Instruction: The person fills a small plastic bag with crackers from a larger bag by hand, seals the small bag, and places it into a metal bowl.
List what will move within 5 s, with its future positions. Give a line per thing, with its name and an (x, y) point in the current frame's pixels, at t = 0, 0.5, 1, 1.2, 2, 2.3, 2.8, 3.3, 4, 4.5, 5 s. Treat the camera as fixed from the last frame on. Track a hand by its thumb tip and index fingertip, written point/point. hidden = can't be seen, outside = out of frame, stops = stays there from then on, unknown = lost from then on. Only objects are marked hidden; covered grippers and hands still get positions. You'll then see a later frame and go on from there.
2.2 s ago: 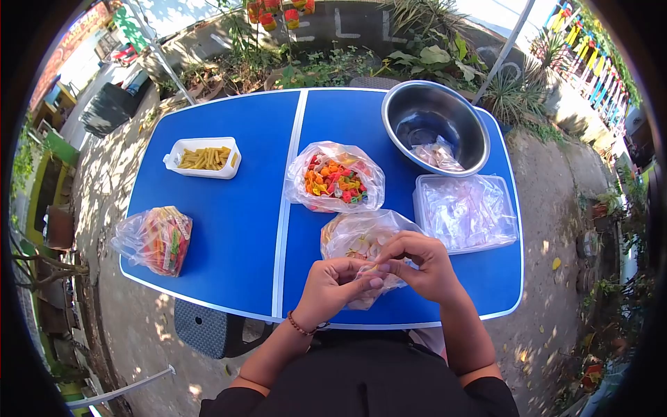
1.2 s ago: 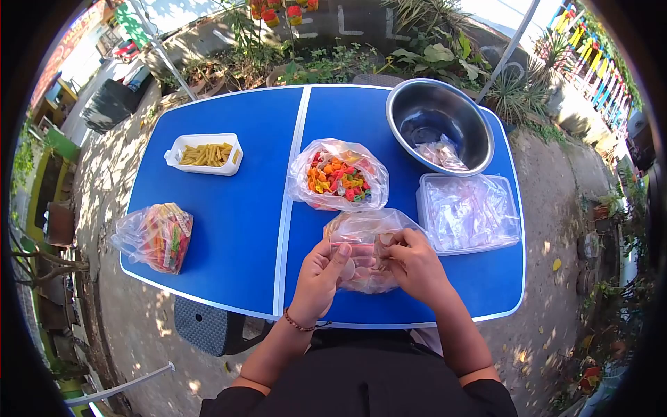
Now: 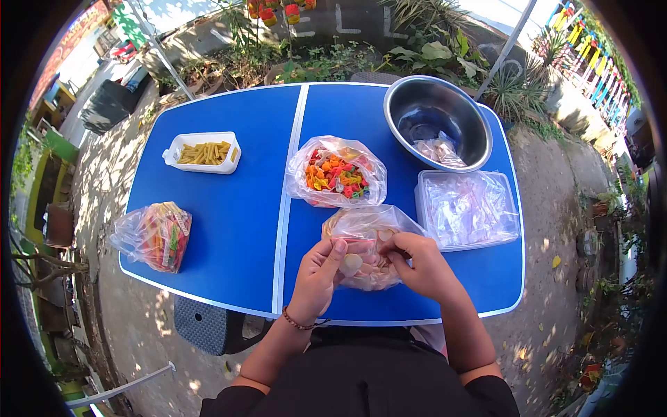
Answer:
small clear zip bag: (355, 257) (351, 258) (358, 260) (357, 260) (344, 253) (339, 250) (343, 252) (352, 257) (367, 279) (374, 275) (379, 270)
right hand: (387, 263)/(381, 256) (374, 262)/(378, 255) (394, 238)/(396, 229) (399, 239)/(399, 227) (389, 261)/(393, 255) (394, 246)/(396, 241) (393, 250)/(392, 242) (396, 246)/(394, 241) (391, 275)/(384, 266) (390, 262)/(394, 251) (398, 265)/(403, 260)

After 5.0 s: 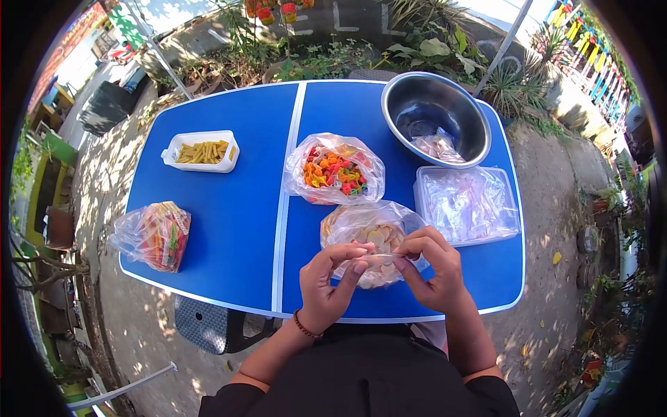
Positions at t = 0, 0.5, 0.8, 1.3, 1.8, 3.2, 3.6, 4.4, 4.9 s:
small clear zip bag: (377, 267) (377, 272) (378, 274) (379, 275) (377, 274) (446, 165) (437, 146) stops
small clear zip bag: hidden hidden hidden hidden hidden hidden hidden (465, 206) (406, 267)
left hand: (364, 263)/(361, 252) (367, 263)/(360, 262) (373, 273)/(370, 263) (378, 275)/(375, 271) (372, 280)/(376, 274) (451, 202)/(452, 164) (442, 207)/(447, 177) (449, 241)/(456, 216) (392, 246)/(403, 237)
right hand: (397, 262)/(402, 256) (397, 269)/(400, 262) (396, 274)/(399, 267) (390, 276)/(393, 272) (398, 277)/(397, 272) (482, 167)/(484, 163) (466, 163)/(462, 149) (474, 206)/(473, 203) (431, 293)/(432, 290)

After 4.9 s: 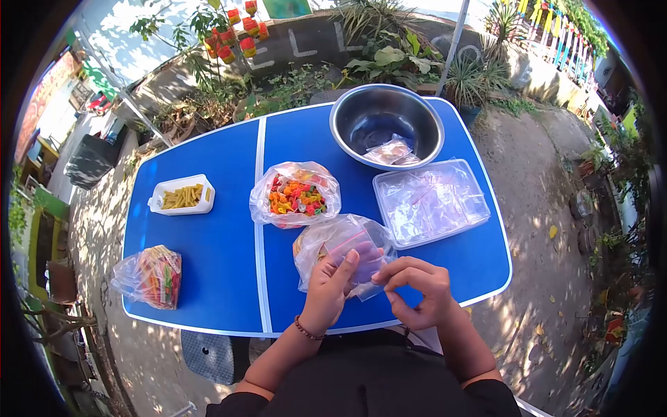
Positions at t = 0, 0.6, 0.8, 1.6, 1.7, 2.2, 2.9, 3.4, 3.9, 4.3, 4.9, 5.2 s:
small clear zip bag: (365, 271) (354, 294) (354, 299) (337, 285) (338, 281) (339, 279) (341, 287) (339, 284) (338, 281) (339, 275) (331, 271) (332, 270)
left hand: (350, 255)/(363, 245) (361, 298)/(368, 285) (356, 307)/(363, 293) (344, 286)/(342, 280) (346, 283)/(343, 276) (347, 282)/(350, 273) (343, 283)/(347, 279) (345, 283)/(342, 277) (343, 278)/(336, 267) (333, 272)/(331, 264) (330, 265)/(329, 260) (329, 263)/(328, 258)
right hand: (392, 291)/(391, 288) (369, 297)/(371, 290) (368, 300)/(371, 294) (355, 254)/(354, 246) (359, 255)/(358, 246) (360, 276)/(348, 274) (350, 257)/(345, 247) (350, 269)/(353, 260) (343, 276)/(342, 270) (344, 263)/(339, 256) (347, 247)/(345, 244) (354, 254)/(347, 245)

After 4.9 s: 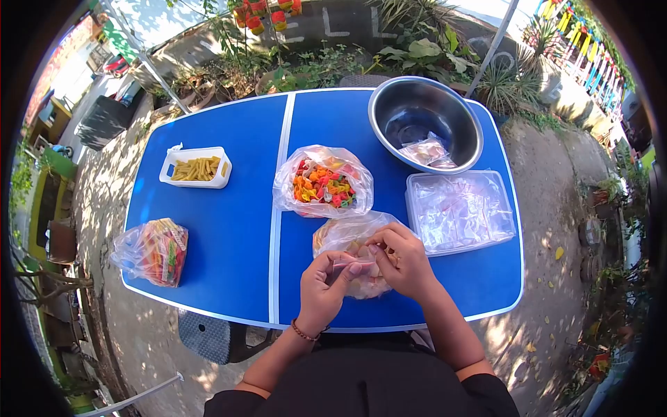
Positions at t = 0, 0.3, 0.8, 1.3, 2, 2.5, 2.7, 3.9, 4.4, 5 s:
small clear zip bag: (356, 273) (356, 272) (356, 272) (354, 273) (369, 282) (361, 269) (358, 271) (372, 276) (355, 275) (353, 274)
left hand: (356, 267)/(355, 261) (355, 264)/(353, 258) (354, 265)/(353, 259) (356, 265)/(354, 259) (377, 277)/(374, 260) (361, 262)/(361, 252) (357, 262)/(359, 252) (368, 271)/(373, 259) (346, 254)/(354, 243) (356, 274)/(352, 259)
right hand: (375, 249)/(373, 245) (379, 255)/(373, 245) (381, 265)/(380, 256) (386, 272)/(389, 266) (385, 266)/(384, 262) (380, 276)/(380, 266) (379, 275)/(379, 267) (392, 262)/(385, 258) (385, 282)/(380, 271) (390, 265)/(386, 254)

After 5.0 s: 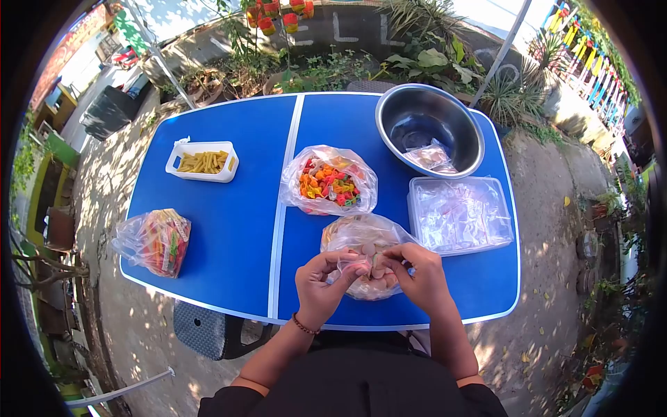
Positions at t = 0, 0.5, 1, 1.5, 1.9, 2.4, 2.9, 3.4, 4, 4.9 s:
small clear zip bag: (355, 269) (348, 261) (369, 277) (366, 288) (374, 269) (374, 275) (349, 258) (344, 261) (345, 263) (350, 264)
left hand: (358, 269)/(355, 255) (365, 258)/(358, 244) (375, 282)/(373, 268) (370, 273)/(380, 267) (377, 294)/(383, 260) (379, 297)/(384, 267) (353, 264)/(353, 244) (347, 267)/(348, 252) (346, 258)/(351, 256) (350, 262)/(356, 251)
right hand: (391, 263)/(387, 251) (396, 260)/(394, 251) (392, 263)/(397, 254) (387, 275)/(385, 270) (399, 256)/(397, 250) (398, 263)/(396, 255) (395, 260)/(387, 250) (374, 281)/(369, 256) (384, 274)/(380, 265) (391, 256)/(388, 250)

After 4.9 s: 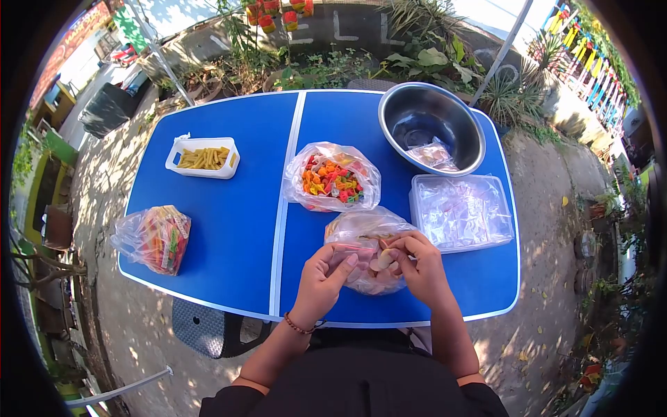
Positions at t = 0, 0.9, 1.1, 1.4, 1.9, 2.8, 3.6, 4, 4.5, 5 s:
small clear zip bag: (354, 261) (361, 278) (361, 277) (364, 281) (370, 280) (359, 274) (370, 280) (368, 287) (362, 266) (363, 270)
round pale cracker: (388, 255) (385, 263) (384, 265) (376, 270) hidden hidden hidden hidden hidden hidden
left hand: (354, 258)/(359, 248) (378, 279)/(373, 268) (378, 280)/(375, 265) (381, 277)/(380, 260) (372, 273)/(380, 262) (338, 248)/(358, 247) (379, 285)/(378, 269) (376, 276)/(385, 274) (344, 246)/(366, 242) (357, 258)/(369, 252)
right hand: (394, 252)/(391, 247) (395, 259)/(393, 251) (394, 260)/(392, 252) (386, 269)/(389, 264) (388, 271)/(380, 268) (382, 263)/(382, 253) (390, 272)/(391, 265) (382, 287)/(376, 276) (396, 261)/(389, 250) (393, 259)/(394, 246)

